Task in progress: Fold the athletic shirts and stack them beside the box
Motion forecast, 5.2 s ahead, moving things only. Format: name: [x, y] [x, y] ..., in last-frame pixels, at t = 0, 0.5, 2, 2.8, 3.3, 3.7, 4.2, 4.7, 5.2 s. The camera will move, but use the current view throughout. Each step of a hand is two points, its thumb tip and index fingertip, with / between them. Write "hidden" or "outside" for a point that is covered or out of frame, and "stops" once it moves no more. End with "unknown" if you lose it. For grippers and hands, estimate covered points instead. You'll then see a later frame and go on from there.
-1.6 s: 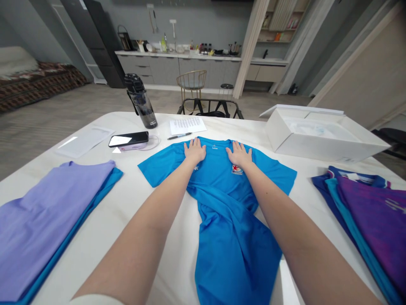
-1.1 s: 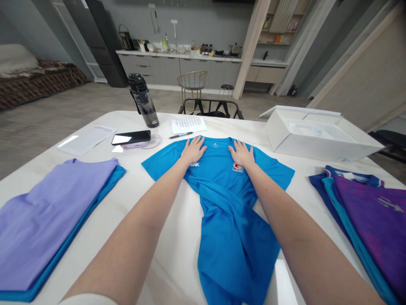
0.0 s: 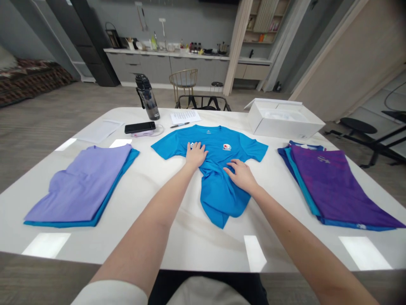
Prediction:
blue athletic T-shirt with chest logos: [216, 168] [215, 165] [206, 180] [212, 195] [212, 189] [212, 187] [211, 183] stops
left hand: [208, 151]/[206, 146] [220, 180]/[233, 172] [181, 231]/[184, 225] [170, 258]/[161, 255] [195, 230]/[196, 207] [199, 221]/[199, 199] [203, 167]/[202, 158] [185, 140]/[177, 136] [182, 140]/[175, 136]
right hand: [224, 169]/[226, 165] [230, 181]/[230, 179] [245, 223]/[240, 219] [271, 255]/[271, 250] [246, 228]/[243, 209] [242, 216]/[245, 196] [221, 169]/[223, 161] [240, 142]/[245, 138] [243, 139]/[251, 139]

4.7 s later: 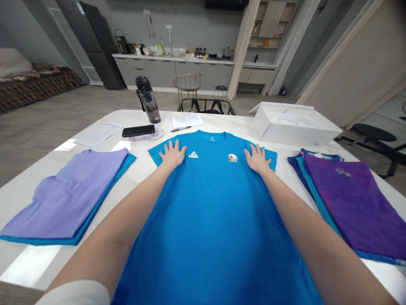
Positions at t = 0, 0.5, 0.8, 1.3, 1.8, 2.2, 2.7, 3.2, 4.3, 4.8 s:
blue athletic T-shirt with chest logos: [213, 191] [213, 191] [213, 189] [212, 184] [211, 180] [211, 182] [212, 182] [212, 184] [212, 188] [210, 190]
left hand: [185, 146]/[177, 141] [182, 145]/[175, 141] [189, 135]/[187, 132] [187, 128]/[188, 128] [184, 136]/[180, 131] [178, 141]/[174, 137] [211, 156]/[208, 148] [208, 165]/[205, 155] unknown
right hand: [245, 149]/[251, 145] [249, 146]/[258, 145] [237, 137]/[240, 135] [236, 133]/[237, 134] [243, 137]/[249, 135] [245, 143]/[252, 141] [220, 153]/[222, 146] [219, 161]/[224, 152] [218, 190]/[223, 175] [214, 181]/[217, 172]

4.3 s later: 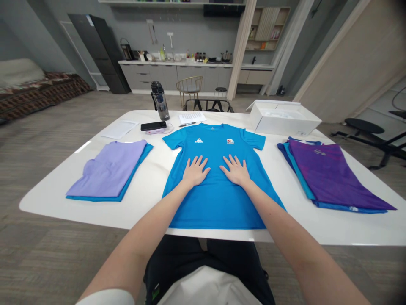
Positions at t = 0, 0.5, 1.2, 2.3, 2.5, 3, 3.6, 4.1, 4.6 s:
right hand: [220, 166]/[224, 157] [216, 160]/[219, 155] [178, 157]/[178, 151] [183, 161]/[182, 154] [188, 166]/[190, 157] [228, 174]/[232, 164] [238, 189]/[242, 177] [236, 197]/[241, 183] [237, 198]/[238, 184]

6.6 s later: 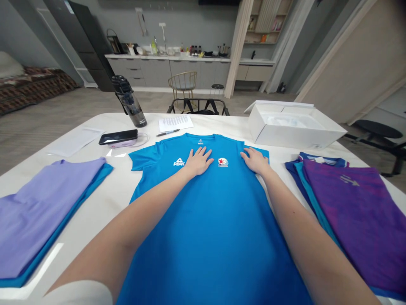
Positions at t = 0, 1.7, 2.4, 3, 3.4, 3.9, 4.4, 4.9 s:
blue athletic T-shirt with chest logos: [203, 197] [202, 197] [201, 197] [203, 196] [191, 193] stops
left hand: [214, 159]/[212, 150] [221, 147]/[218, 142] [217, 136]/[217, 135] [219, 135]/[219, 134] [201, 132]/[209, 144] [200, 154]/[202, 150] [180, 145]/[182, 143] [194, 157]/[196, 151]
right hand: [241, 152]/[243, 149] [263, 157]/[268, 158] [263, 156]/[266, 157] [240, 138]/[246, 139] [201, 136]/[202, 138] [222, 140]/[219, 139] [219, 134]/[218, 135] [209, 144]/[211, 141]

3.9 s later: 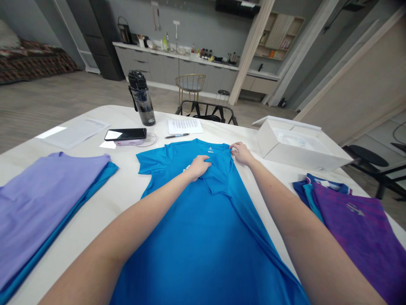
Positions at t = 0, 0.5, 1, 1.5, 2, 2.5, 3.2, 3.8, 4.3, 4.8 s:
blue athletic T-shirt with chest logos: [197, 205] [196, 206] [195, 205] [197, 209] [197, 211] [198, 215] [191, 221] [191, 225] [189, 239] [188, 257]
left hand: [212, 164]/[213, 159] [192, 152]/[193, 150] [206, 167]/[207, 160] [208, 172]/[206, 161] [207, 173]/[206, 161] [213, 188]/[217, 179] [220, 229]/[221, 208] [220, 239]/[221, 218] [224, 290]/[224, 254] [222, 302]/[224, 278]
right hand: [232, 151]/[229, 149] [230, 145]/[228, 145] [221, 154]/[222, 150] [217, 164]/[219, 155] [219, 190]/[219, 177] [218, 195]/[220, 181] [228, 207]/[229, 203] [247, 260]/[247, 251] outside/[278, 297] outside

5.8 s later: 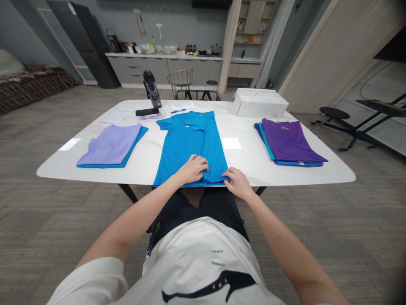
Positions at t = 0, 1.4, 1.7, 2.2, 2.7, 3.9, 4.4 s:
left hand: [203, 170]/[208, 171] [202, 149]/[204, 150] [204, 141]/[205, 140] [194, 119]/[193, 118] [189, 115]/[189, 116] [160, 122]/[157, 123] [166, 112]/[164, 115]
right hand: [227, 179]/[221, 177] [218, 153]/[218, 151] [217, 147]/[216, 146] [213, 121]/[213, 121] [212, 113]/[212, 114] [182, 117]/[182, 117] [179, 115]/[179, 116]

